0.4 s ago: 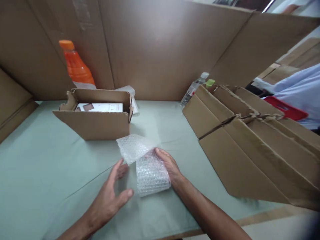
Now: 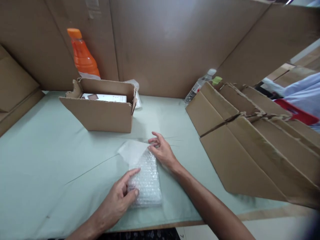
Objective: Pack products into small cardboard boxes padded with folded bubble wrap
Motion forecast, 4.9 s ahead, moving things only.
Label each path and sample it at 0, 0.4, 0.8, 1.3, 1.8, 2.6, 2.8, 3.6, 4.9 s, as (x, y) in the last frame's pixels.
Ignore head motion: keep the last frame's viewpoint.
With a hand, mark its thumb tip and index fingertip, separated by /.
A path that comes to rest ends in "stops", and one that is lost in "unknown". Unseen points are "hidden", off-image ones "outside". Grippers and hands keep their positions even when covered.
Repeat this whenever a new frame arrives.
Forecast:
bubble wrap strip: (143, 173) (135, 177) (135, 160) (134, 159) (134, 160) (135, 171) (137, 167) (132, 173) (129, 100)
right hand: (149, 147)/(149, 136) (153, 140)/(151, 139) (151, 157)/(147, 156) (140, 183)/(134, 180) (141, 180)/(136, 176) (142, 178)/(137, 170) (144, 169)/(143, 158) (142, 176)/(141, 151) (131, 101)/(131, 101)

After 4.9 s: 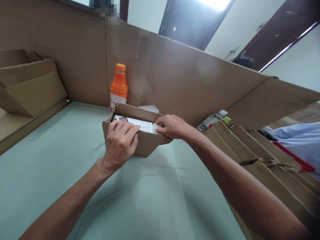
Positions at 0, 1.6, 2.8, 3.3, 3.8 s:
cardboard box with white carton: (137, 133) (126, 170) outside outside hidden
bubble wrap strip: (157, 128) (157, 160) hidden hidden hidden
left hand: (135, 132)/(140, 128) (86, 206)/(75, 178) outside outside (70, 182)/(67, 163)
right hand: (159, 130)/(158, 129) (164, 186)/(160, 172) (51, 163)/(43, 144) (58, 166)/(49, 156) (77, 190)/(72, 182)

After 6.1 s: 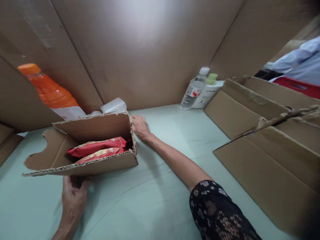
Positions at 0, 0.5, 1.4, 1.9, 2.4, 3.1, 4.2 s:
cardboard box with red packets: (87, 148) (92, 149) (82, 166) stops
bubble wrap strip: hidden (169, 169) (153, 203) (147, 197) (147, 179) (147, 198) (150, 213)
left hand: (90, 173)/(81, 170) (88, 173)/(77, 166) outside/(134, 206) (142, 235)/(145, 205) (136, 216)/(137, 192) (138, 236)/(147, 217) (134, 228)/(128, 196)
right hand: (131, 123)/(127, 121) (177, 145)/(179, 149) (164, 143)/(164, 139) (181, 190)/(173, 176) (161, 207)/(153, 203) (161, 225)/(153, 217) (162, 221)/(153, 207)

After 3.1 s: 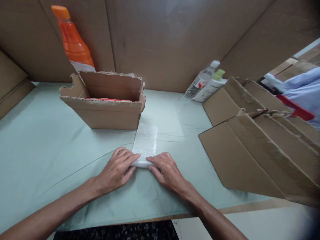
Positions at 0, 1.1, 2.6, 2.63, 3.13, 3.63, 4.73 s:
cardboard box with red packets: (106, 103) (106, 103) (108, 104) (107, 104) (105, 100) (135, 109) (21, 87)
bubble wrap strip: (145, 147) (145, 155) (103, 84) (105, 88) (107, 89) (135, 98) (10, 78)
left hand: (133, 167)/(142, 157) (131, 161)/(129, 145) (95, 119)/(101, 118) (95, 119)/(101, 118) (71, 114)/(56, 93) (107, 129)/(100, 112) (40, 115)/(16, 105)
right hand: (150, 166)/(145, 161) (151, 163)/(147, 155) (115, 85)/(117, 89) (115, 88)/(117, 92) (156, 87)/(153, 82) (155, 121)/(156, 120) (55, 115)/(55, 97)

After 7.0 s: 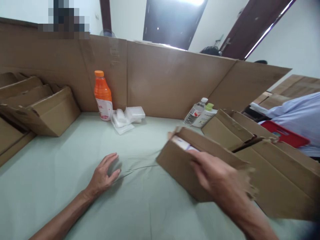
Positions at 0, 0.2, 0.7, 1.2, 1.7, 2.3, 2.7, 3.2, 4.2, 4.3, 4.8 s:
cardboard box with purple tissue packs: (200, 163) (147, 159) (147, 160) (125, 142) (126, 146) (117, 143) (117, 143) (126, 135) stops
bubble wrap strip: hidden hidden hidden (134, 111) (133, 111) (173, 158) (175, 164) (176, 168) (176, 168) (165, 169) (137, 210)
left hand: (118, 169)/(119, 157) (113, 168)/(115, 156) (113, 178)/(118, 160) (103, 159)/(100, 155) (102, 162)/(99, 160) (103, 161)/(97, 158) (103, 161)/(99, 156) (103, 157)/(102, 151) (104, 160)/(102, 146) (101, 159)/(100, 148) (115, 182)/(118, 173)
right hand: (197, 162)/(187, 155) (173, 173)/(159, 170) (169, 183)/(168, 173) (155, 152)/(151, 150) (144, 107)/(144, 111) (168, 183)/(166, 181) (164, 188)/(162, 182) (156, 171)/(155, 159) (151, 169)/(150, 155) (150, 188)/(145, 177) (169, 193)/(164, 183)

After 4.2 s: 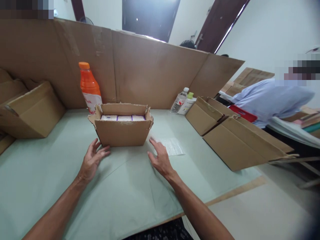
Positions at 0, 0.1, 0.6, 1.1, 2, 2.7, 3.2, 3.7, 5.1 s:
bubble wrap strip: (170, 147) (162, 147) (141, 186) (159, 172) (168, 160) (162, 154) (165, 159) (164, 150) (126, 115)
left hand: (104, 151)/(99, 139) (101, 150)/(97, 142) (118, 169)/(119, 161) (147, 196)/(151, 188) (155, 172)/(157, 163) (158, 168)/(163, 160) (156, 158)/(157, 157) (142, 159)/(141, 159) unknown
right hand: (149, 153)/(147, 141) (150, 167)/(144, 159) (165, 168)/(160, 162) (169, 168)/(161, 162) (172, 167)/(170, 166) (164, 146)/(162, 141) (171, 153)/(168, 141) (179, 138)/(180, 139) (145, 104)/(144, 110)

